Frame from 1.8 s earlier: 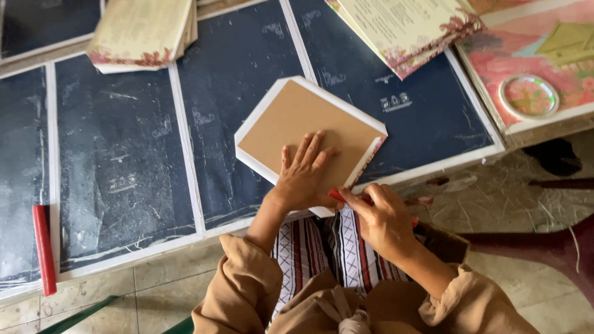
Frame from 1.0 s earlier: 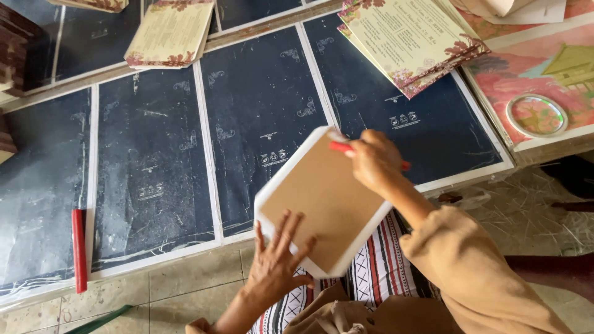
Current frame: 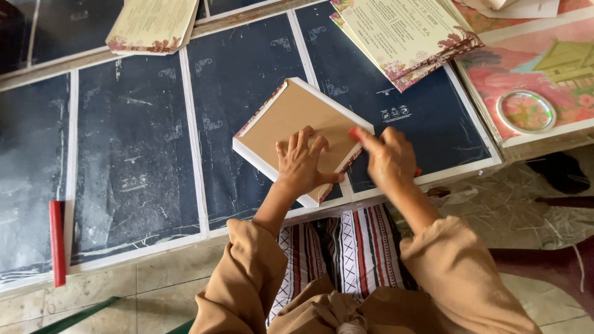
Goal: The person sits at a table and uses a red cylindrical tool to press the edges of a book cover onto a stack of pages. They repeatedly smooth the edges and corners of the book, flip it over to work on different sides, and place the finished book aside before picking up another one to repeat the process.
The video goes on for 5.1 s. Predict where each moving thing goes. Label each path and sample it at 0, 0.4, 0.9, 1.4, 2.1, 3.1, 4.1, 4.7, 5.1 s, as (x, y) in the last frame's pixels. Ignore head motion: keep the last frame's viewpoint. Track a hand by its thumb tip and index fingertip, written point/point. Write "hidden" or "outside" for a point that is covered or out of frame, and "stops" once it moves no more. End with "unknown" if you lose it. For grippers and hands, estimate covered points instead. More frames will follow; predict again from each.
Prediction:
red cylindrical tool: (385, 152) (374, 168) (405, 164) (485, 156) (369, 153) (459, 136) (344, 146) (424, 133) (419, 140)
floral cover with brown cardboard backing: (303, 141) (303, 144) (325, 167) (321, 144) (378, 183) (321, 185) (316, 191) (295, 135) (294, 130)
left hand: (344, 180)/(324, 153) (320, 216)/(326, 155) (291, 150)/(284, 142) (298, 192)/(291, 195) (327, 209)/(340, 192) (333, 174)/(298, 130) (283, 201)/(257, 173) (289, 144)/(267, 102) (293, 139)/(274, 98)
right hand: (367, 152)/(356, 142) (359, 170)/(346, 156) (384, 154)/(386, 140) (473, 132)/(479, 115) (360, 151)/(338, 140) (444, 128)/(435, 111) (332, 146)/(317, 128) (411, 124)/(410, 112) (403, 129)/(409, 116)

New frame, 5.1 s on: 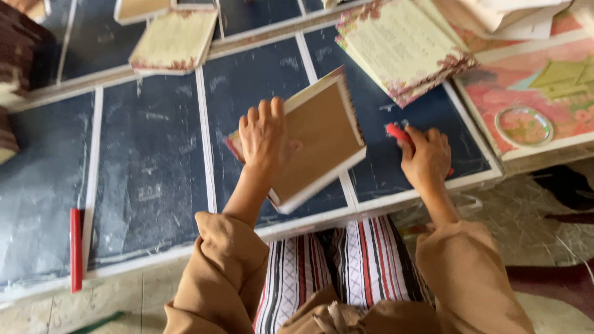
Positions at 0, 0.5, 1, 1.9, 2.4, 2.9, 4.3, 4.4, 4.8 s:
red cylindrical tool: (420, 151) (423, 150) (409, 178) (417, 178) (446, 139) stops
floral cover with brown cardboard backing: (299, 141) (321, 170) (315, 168) (317, 167) (318, 159) (308, 169) (288, 213) (288, 213) (293, 219)
left hand: (298, 150)/(281, 111) (367, 198)/(341, 166) (339, 203)/(323, 171) (313, 225)/(307, 176) (382, 196)/(384, 151) (375, 149)/(359, 130) (314, 169)/(307, 150) (317, 176)/(307, 153) (336, 182)/(324, 164)
right hand: (403, 141)/(409, 129) (407, 141)/(410, 129) (391, 170)/(382, 157) (398, 169)/(394, 156) (423, 125)/(433, 116) (409, 131)/(411, 122) (319, 156)/(317, 156) (321, 155)/(319, 158) (346, 165)/(341, 170)

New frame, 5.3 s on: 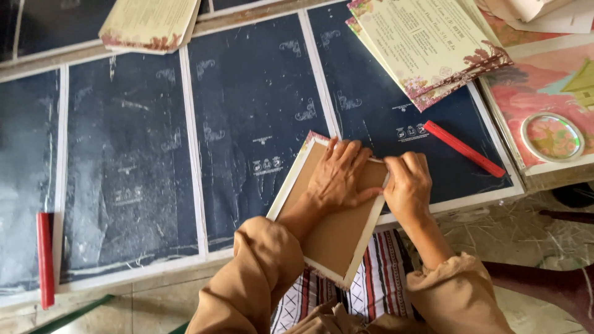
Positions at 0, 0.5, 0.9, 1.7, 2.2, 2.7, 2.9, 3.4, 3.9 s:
red cylindrical tool: (464, 149) (464, 149) (449, 155) (400, 150) (427, 178) (458, 156) (459, 156) (456, 160) (465, 160)
floral cover with brown cardboard backing: (327, 208) (325, 207) (324, 206) (323, 206) (326, 211) (326, 212) (327, 204) (325, 196) (304, 174)
left hand: (381, 192)/(368, 150) (381, 191)/(374, 156) (381, 188)/(384, 172) (387, 196)/(371, 193) (384, 200)/(370, 196) (394, 226)/(378, 193) (375, 281)/(372, 218) (304, 244)/(305, 220) (231, 169)/(240, 166)
right hand: (391, 160)/(386, 160) (403, 173)/(399, 166) (423, 150)/(427, 129) (376, 161)/(369, 156) (405, 184)/(398, 180) (431, 151)/(434, 141) (427, 147)/(437, 137) (448, 151)/(451, 145) (407, 174)/(364, 171)

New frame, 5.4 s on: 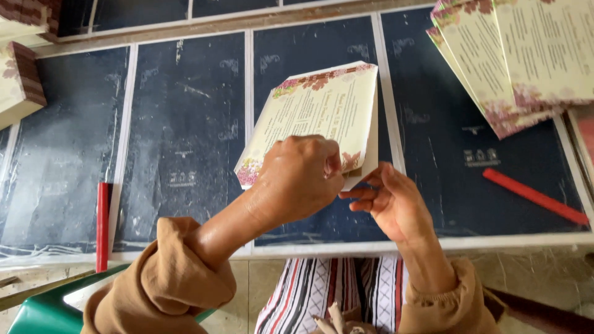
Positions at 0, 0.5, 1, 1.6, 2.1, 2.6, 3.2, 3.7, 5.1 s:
red cylindrical tool: (536, 197) (536, 197) (536, 197) (538, 214) (538, 214) (540, 214) (526, 219) (443, 225) (456, 199)
floral cover with brown cardboard backing: (357, 167) (340, 159) (359, 190) (360, 203) (359, 211) (362, 231) (352, 160) (353, 167) (353, 167)
floral cover with brown cardboard backing: (308, 125) (319, 107) (197, 176) stops
left hand: (338, 172)/(329, 173) (263, 141)/(264, 130) (196, 121)/(179, 102) (381, 214)/(366, 162) (368, 287)/(385, 253) (378, 272)/(387, 265) (404, 207)/(382, 180) (403, 211)/(382, 176) (372, 247)/(379, 181)
right hand: (387, 168)/(364, 175) (389, 208)/(390, 199) (486, 199)/(514, 185) (511, 197)/(517, 188) (508, 195)/(518, 187) (505, 195)/(514, 187) (488, 203)/(488, 188) (422, 204)/(411, 192) (428, 184)/(422, 167)

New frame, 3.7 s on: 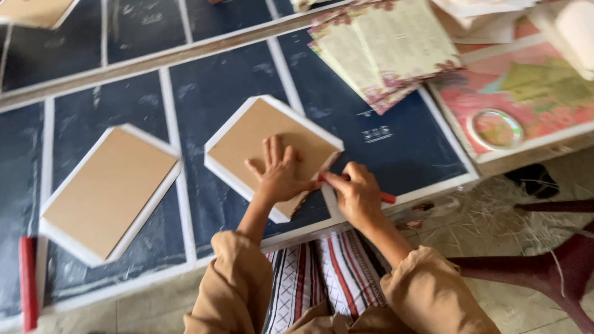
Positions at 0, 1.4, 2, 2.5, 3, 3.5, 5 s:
red cylindrical tool: (357, 187) (364, 164) (367, 170) (386, 167) (379, 185) (377, 169) (404, 154)
floral cover with brown cardboard backing: (274, 156) (272, 155) (298, 174) (316, 193) (296, 147) (295, 144) (289, 146)
left hand: (322, 183)/(300, 159) (301, 220)/(297, 163) (292, 239)/(268, 181) (338, 220)/(336, 208) (344, 179)/(318, 153) (331, 196)/(317, 160) (274, 162)/(267, 167)
right hand: (339, 175)/(327, 167) (341, 158)/(333, 145) (341, 157)/(348, 155) (366, 159)/(359, 146) (360, 179)/(353, 168) (358, 164)/(352, 154) (390, 142)/(392, 134)

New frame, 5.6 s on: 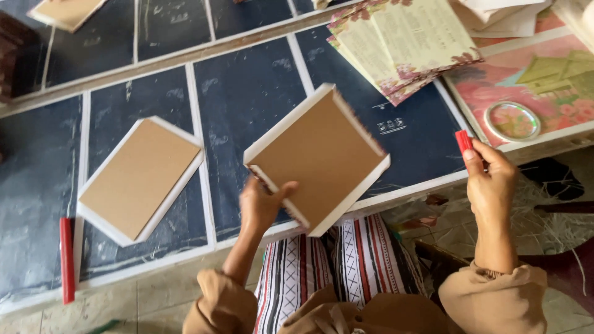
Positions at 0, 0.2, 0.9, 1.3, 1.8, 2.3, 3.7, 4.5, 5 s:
red cylindrical tool: (477, 172) (469, 179) (436, 197) (414, 176) (379, 229) (380, 214) (455, 170) (456, 173) (449, 185)
floral cover with brown cardboard backing: (316, 159) (315, 168) (324, 177) (325, 177) (327, 176) (327, 165) (314, 184) (276, 147) (341, 204)
left hand: (292, 182)/(257, 168) (340, 194)/(293, 150) (370, 195)/(354, 172) (365, 206)/(343, 169) (345, 226)/(341, 172) (339, 223)/(337, 169) (336, 191)/(345, 147) (289, 147)/(252, 130) (356, 201)/(336, 164)
right hand: (468, 151)/(472, 138) (460, 163)/(463, 152) (419, 185)/(418, 171) (392, 170)/(384, 162) (370, 216)/(354, 205) (367, 208)/(353, 198) (443, 153)/(444, 140) (447, 155)/(449, 142) (441, 168)/(441, 155)

